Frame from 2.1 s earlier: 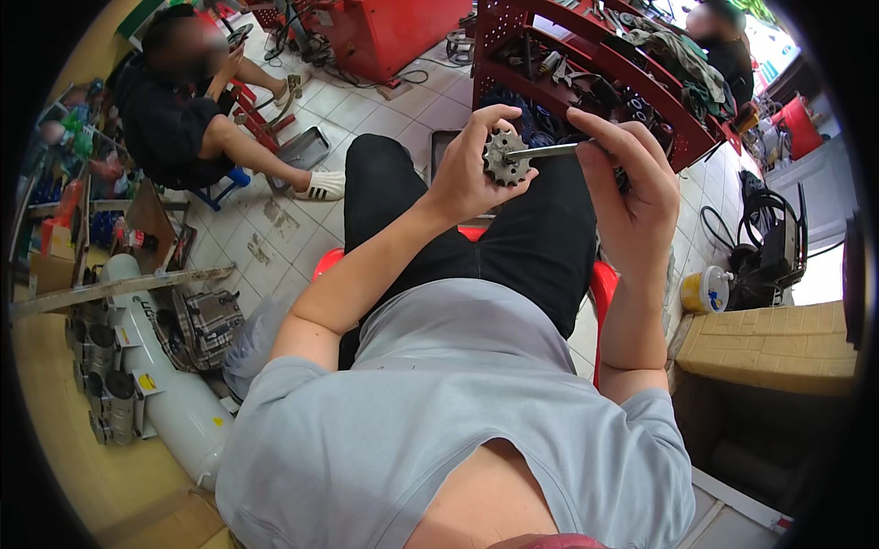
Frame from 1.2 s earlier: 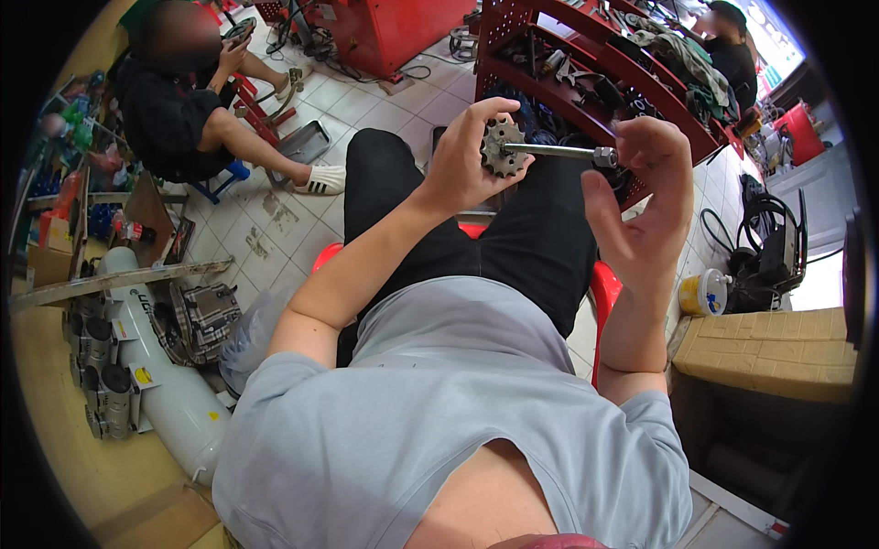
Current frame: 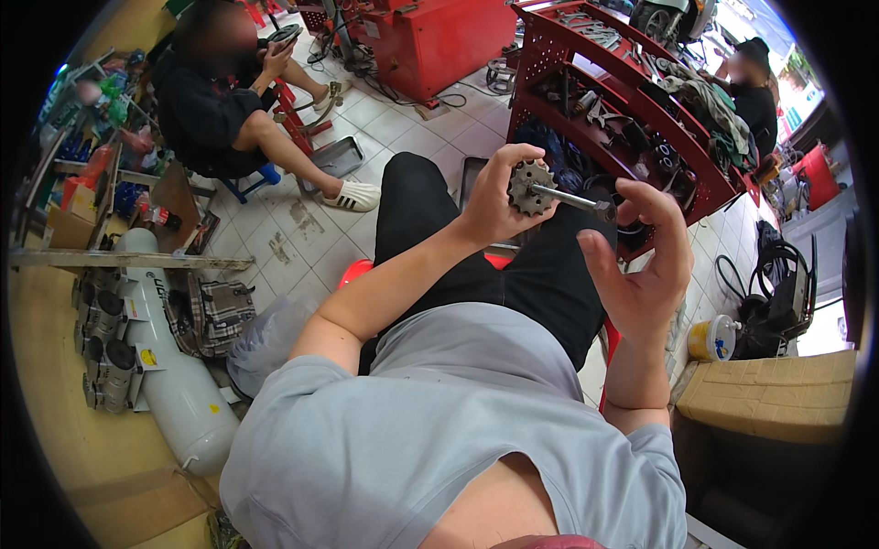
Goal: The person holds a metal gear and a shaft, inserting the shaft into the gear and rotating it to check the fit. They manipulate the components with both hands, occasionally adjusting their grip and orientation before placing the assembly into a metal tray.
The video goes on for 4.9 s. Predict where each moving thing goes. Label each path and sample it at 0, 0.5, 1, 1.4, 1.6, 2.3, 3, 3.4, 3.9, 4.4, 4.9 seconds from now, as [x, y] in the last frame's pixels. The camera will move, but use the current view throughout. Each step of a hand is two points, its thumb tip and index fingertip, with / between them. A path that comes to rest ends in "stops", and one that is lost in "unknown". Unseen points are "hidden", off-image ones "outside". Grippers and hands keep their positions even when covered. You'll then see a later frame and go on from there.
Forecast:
right hand: [591, 226]/[615, 184] [587, 230]/[611, 194] [569, 240]/[599, 209] [571, 243]/[602, 201] [581, 232]/[606, 200] [583, 224]/[607, 186] [583, 221]/[608, 187] [585, 225]/[604, 189] [579, 230]/[601, 194] [584, 228]/[609, 189] [590, 220]/[614, 187]

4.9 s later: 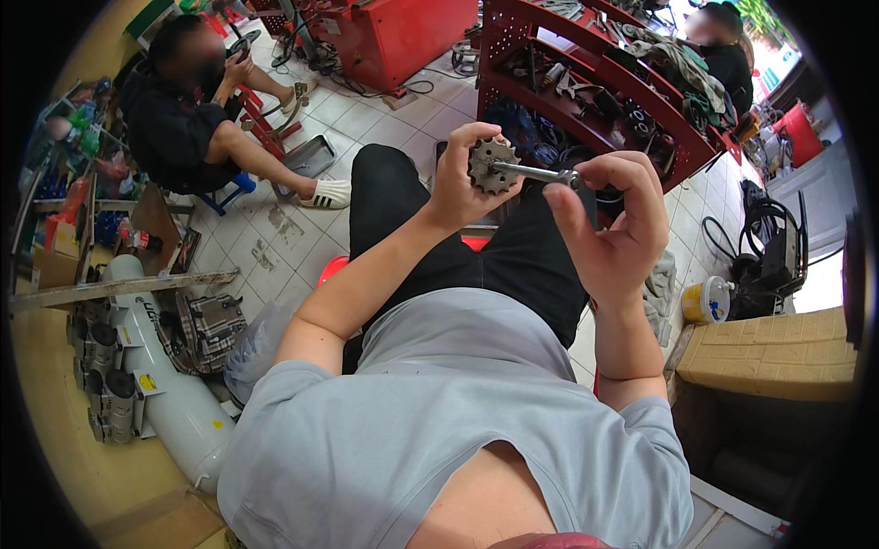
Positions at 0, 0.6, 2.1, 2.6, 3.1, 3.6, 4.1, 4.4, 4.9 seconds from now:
toothed metal gear with cylindrical body: [492, 166] [493, 166] [494, 164] [494, 165] [496, 166] [510, 180] [545, 231] [558, 253] [538, 230]
long steel shaft with hex head: [536, 173] [538, 168] [538, 167] [542, 169] [543, 169] [554, 181] [573, 212] [582, 222] [583, 204]
left hand: [523, 182]/[491, 130] [524, 180]/[495, 127] [525, 179]/[497, 128] [524, 180]/[497, 128] [526, 180]/[500, 128] [541, 201]/[519, 139] [528, 242]/[531, 158] [514, 173]/[532, 147] [547, 274]/[570, 195]
right hand: [555, 190]/[576, 152] [555, 183]/[574, 159] [557, 185]/[578, 164] [563, 182]/[581, 159] [566, 177]/[581, 154] [554, 174]/[576, 111] [570, 159]/[533, 166] [576, 153]/[538, 167] [587, 142]/[541, 155]

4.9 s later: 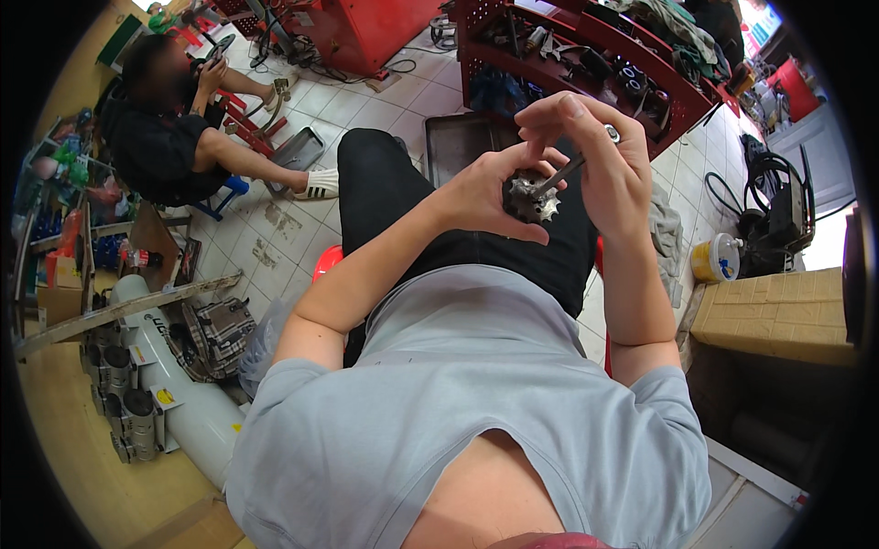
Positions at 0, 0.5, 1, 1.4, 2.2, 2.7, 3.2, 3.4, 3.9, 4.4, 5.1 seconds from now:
toothed metal gear with cylindrical body: [530, 198] [543, 203] [493, 153] [471, 119] [466, 144] [467, 145] [474, 139] [474, 140] [476, 141] [471, 139] [452, 166]
long steel shaft with hex head: [570, 166] [575, 175] [495, 77] [451, 23] [434, 40] [435, 36] [433, 33] [433, 33] [433, 34] [423, 44] [411, 99]
left hand: [543, 243]/[561, 158] [539, 235]/[554, 169] [528, 173]/[514, 122] [498, 135]/[482, 80] [432, 72]/[474, 83] [434, 70]/[482, 79] [438, 70]/[464, 55] [441, 71]/[460, 55] [433, 68]/[464, 57] [364, 43]/[427, 27] [375, 53]/[401, 34]
right hand: [566, 98]/[518, 118] [585, 97]/[532, 120] [510, 173]/[518, 58] [449, 190]/[454, 110] [480, 160]/[443, 161] [479, 157]/[449, 157] [483, 154]/[455, 150] [481, 156]/[453, 151] [481, 170]/[455, 156] [484, 174]/[459, 164] [467, 155]/[429, 145]

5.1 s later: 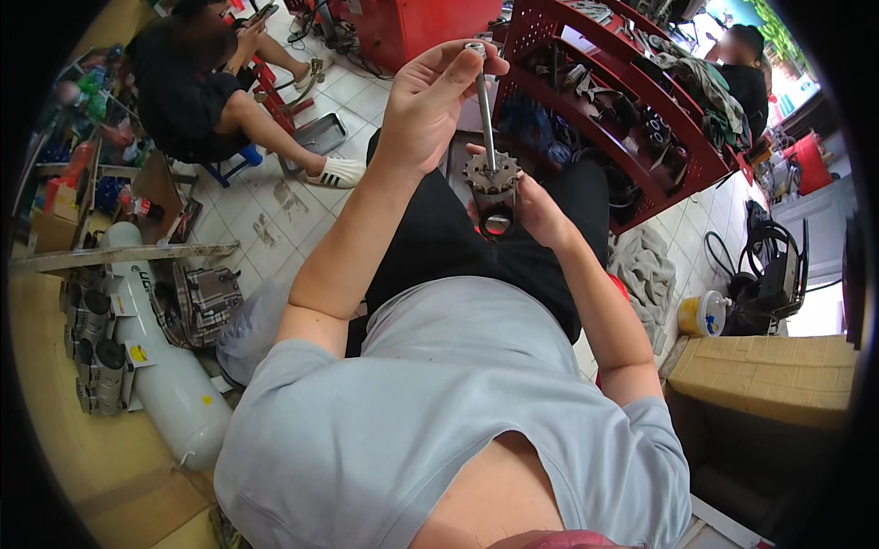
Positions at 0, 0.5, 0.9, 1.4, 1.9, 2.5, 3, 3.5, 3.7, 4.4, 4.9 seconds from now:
long steel shaft with hex head: [483, 108] [494, 123] [500, 128] [497, 125] [495, 122] [502, 128] [499, 130] [498, 133] [502, 129] [496, 134] [511, 133]
left hand: [463, 56]/[487, 46] [501, 81]/[522, 70] [504, 85]/[526, 72] unknown
right hand: [512, 173]/[471, 155] [498, 197]/[488, 152] [525, 170]/[527, 168] [501, 196]/[494, 149] [502, 204]/[516, 174] [516, 197]/[518, 168] [510, 198]/[518, 170] [503, 276]/[496, 241] [516, 206]/[520, 177] [505, 230]/[510, 199] [511, 205]/[521, 151]

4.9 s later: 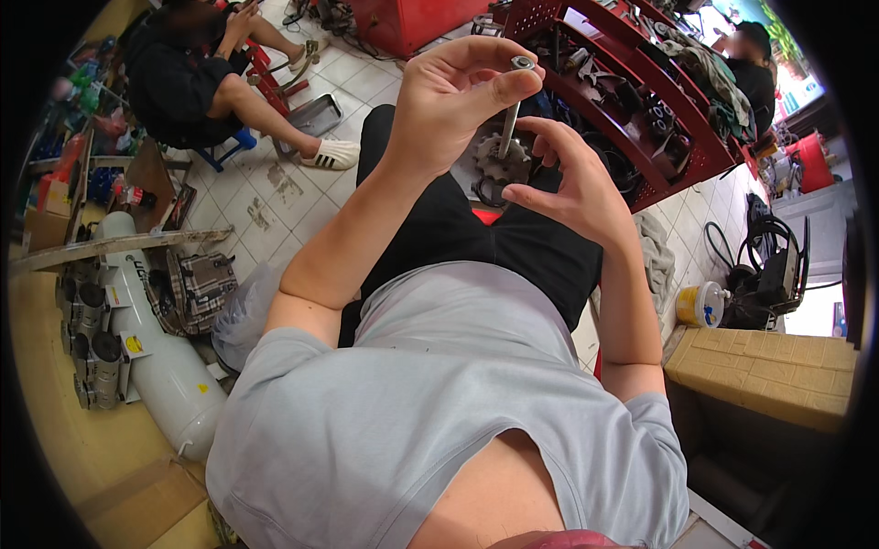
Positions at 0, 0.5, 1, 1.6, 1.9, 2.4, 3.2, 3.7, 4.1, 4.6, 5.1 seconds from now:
toothed metal gear with cylindrical body: [501, 159] [491, 164] [483, 177] [488, 181] [493, 187] [521, 167] [535, 161] [534, 166] [532, 165] [542, 153] [556, 141]
long steel shaft with hex head: [512, 113] [506, 117] [503, 126] [511, 134] [515, 139] [511, 112] [535, 128] [526, 136] [525, 136] [532, 128] [552, 104]
left hand: [524, 81]/[526, 55] [526, 84]/[528, 58] [527, 91]/[529, 61] [534, 101]/[538, 70] [537, 109]/[544, 74] [511, 80]/[500, 58] [511, 103]/[539, 80] [520, 132]/[533, 86] [516, 141]/[520, 100] [532, 136]/[521, 92] [544, 125]/[539, 70]
right hand: [511, 189]/[522, 132] [496, 198]/[510, 140] [514, 229]/[529, 186] [492, 235]/[487, 132] [484, 237]/[471, 149] [503, 196]/[499, 152] [517, 192]/[517, 142] [516, 195]/[515, 144] [516, 194]/[516, 144] [522, 176]/[531, 129] [530, 160]/[545, 114]

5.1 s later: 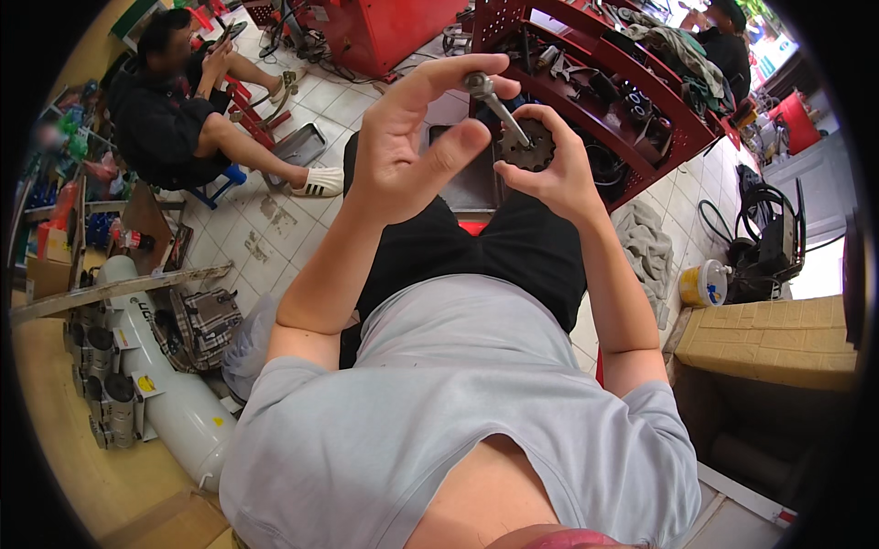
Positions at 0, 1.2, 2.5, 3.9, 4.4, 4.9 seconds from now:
toothed metal gear with cylindrical body: [526, 145] [521, 151] [512, 155] stops
long steel shaft with hex head: [503, 114] [498, 127] [505, 131] [506, 139] [497, 146] [500, 148]
left hand: [497, 137]/[487, 82] [482, 125]/[501, 84] [497, 138]/[512, 95] [490, 152]/[506, 95] [493, 161]/[491, 124] [479, 150]/[496, 120]
right hand: [503, 168]/[512, 121] [501, 176]/[506, 124] [492, 177]/[499, 130] stops

